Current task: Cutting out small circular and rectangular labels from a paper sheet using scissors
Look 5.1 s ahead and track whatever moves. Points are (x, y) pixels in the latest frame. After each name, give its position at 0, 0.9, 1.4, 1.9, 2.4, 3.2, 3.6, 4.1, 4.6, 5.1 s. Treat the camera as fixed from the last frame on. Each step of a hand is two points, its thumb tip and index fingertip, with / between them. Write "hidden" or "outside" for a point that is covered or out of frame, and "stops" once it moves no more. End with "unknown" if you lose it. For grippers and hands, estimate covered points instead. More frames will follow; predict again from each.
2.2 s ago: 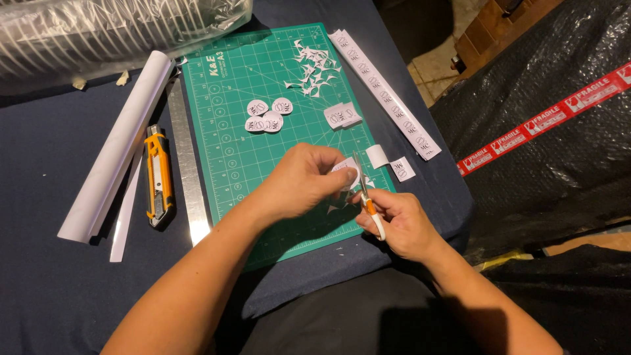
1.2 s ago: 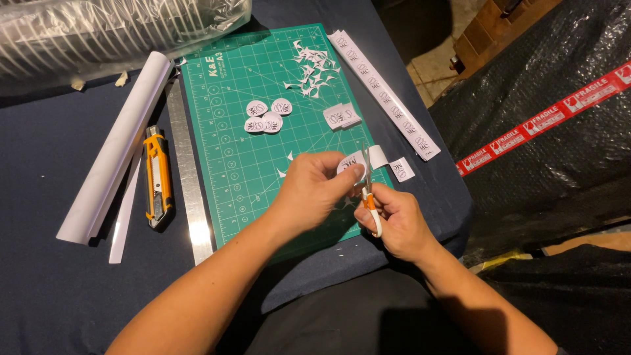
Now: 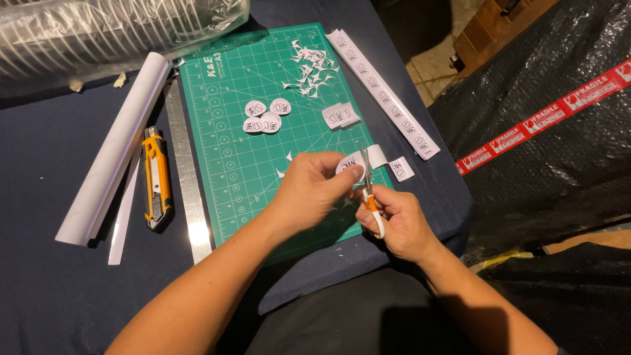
left hand: (362, 169)/(355, 185) (357, 173)/(356, 184) (359, 170)/(358, 185) (359, 171)/(357, 186) (357, 178)/(354, 190) (356, 182)/(354, 194) (355, 185)/(353, 196) (359, 176)/(360, 189) stops
right hand: (356, 208)/(360, 213) (357, 213)/(352, 202) (353, 209)/(355, 214) (355, 210)/(355, 210) (358, 213)/(353, 204) (357, 214)/(357, 214) (359, 218)/(355, 208) (354, 216)/(354, 212) (353, 210)/(358, 219) (357, 213)/(356, 211)

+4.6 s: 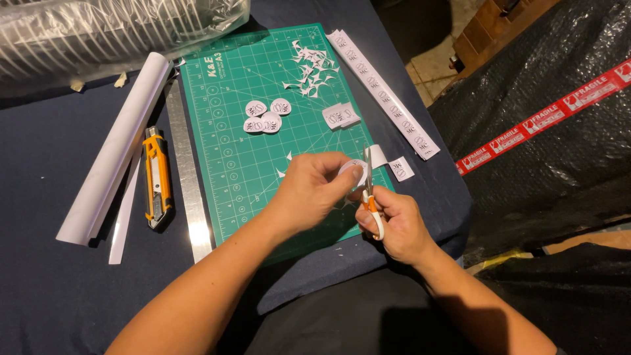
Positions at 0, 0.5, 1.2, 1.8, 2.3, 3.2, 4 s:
left hand: (360, 171)/(363, 184) (359, 174)/(361, 188) (358, 176)/(361, 188) (358, 171)/(361, 185) (358, 172)/(362, 187) (358, 181)/(357, 194) (349, 182)/(348, 194)
right hand: (353, 210)/(358, 218) (357, 213)/(356, 211) (357, 215)/(353, 207) (355, 212)/(354, 216) (354, 214)/(354, 216) (358, 219)/(354, 210) (358, 222)/(353, 211)

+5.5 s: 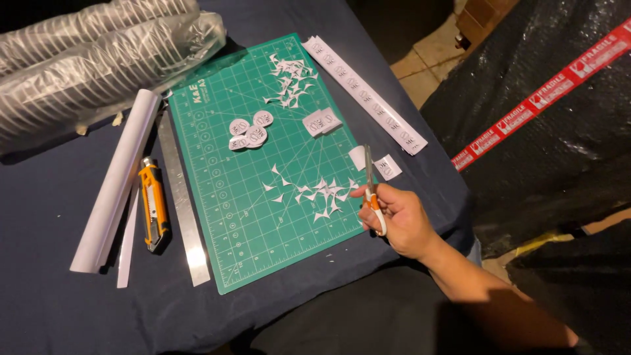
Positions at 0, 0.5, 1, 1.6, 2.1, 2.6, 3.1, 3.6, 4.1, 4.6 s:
orange and white scissors: (372, 195) (372, 193) (373, 193) (389, 179) (385, 178) (387, 176) (382, 177) (360, 164) (346, 151) (363, 149)
rectangular white paper label: (318, 122) (318, 122) (318, 122) (318, 122) (320, 122) (320, 118) (335, 168) (323, 166) stops
right hand: (359, 209)/(353, 195) (356, 205)/(351, 194) (358, 208)/(353, 193) (374, 190)/(369, 178) (373, 191)/(365, 180) (371, 188)/(366, 176) (365, 190)/(362, 176) (337, 179)/(343, 156) (325, 166)/(333, 136) (338, 168)/(342, 145)

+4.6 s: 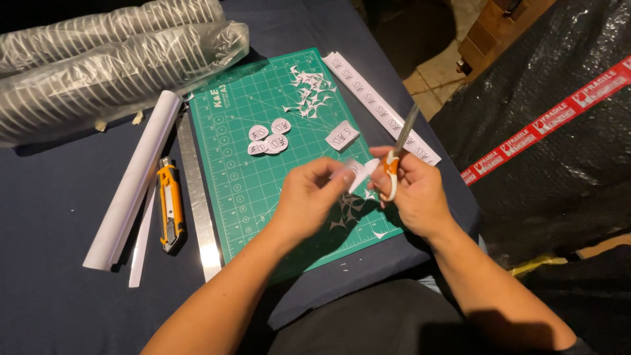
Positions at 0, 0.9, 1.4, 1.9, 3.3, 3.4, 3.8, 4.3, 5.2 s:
orange and white scissors: (393, 161) (361, 194) (361, 194) (361, 194) (364, 198) stops
rectangular white paper label: (356, 174) (342, 169) stops
right hand: (369, 177)/(371, 156) (349, 207)/(354, 213) (349, 207)/(355, 210) (348, 208)/(354, 212) stops

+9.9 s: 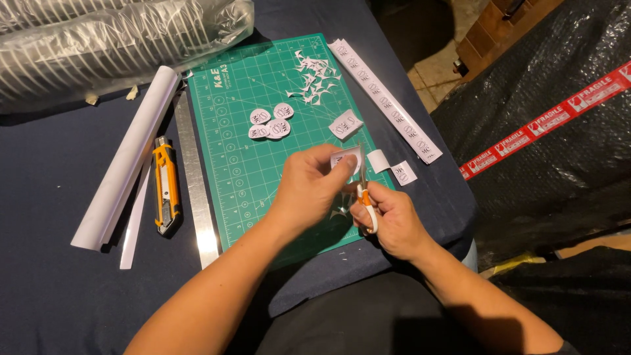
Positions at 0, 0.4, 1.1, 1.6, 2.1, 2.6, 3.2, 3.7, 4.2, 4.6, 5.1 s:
left hand: (357, 162)/(359, 171) (355, 163)/(356, 173) (357, 165)/(357, 176) (357, 168)/(358, 178) (356, 162)/(356, 174) (357, 165)/(358, 174) (359, 166)/(357, 179) (354, 167)/(349, 181) (357, 175)/(352, 187) (358, 174)/(354, 186) (353, 179)/(349, 190)

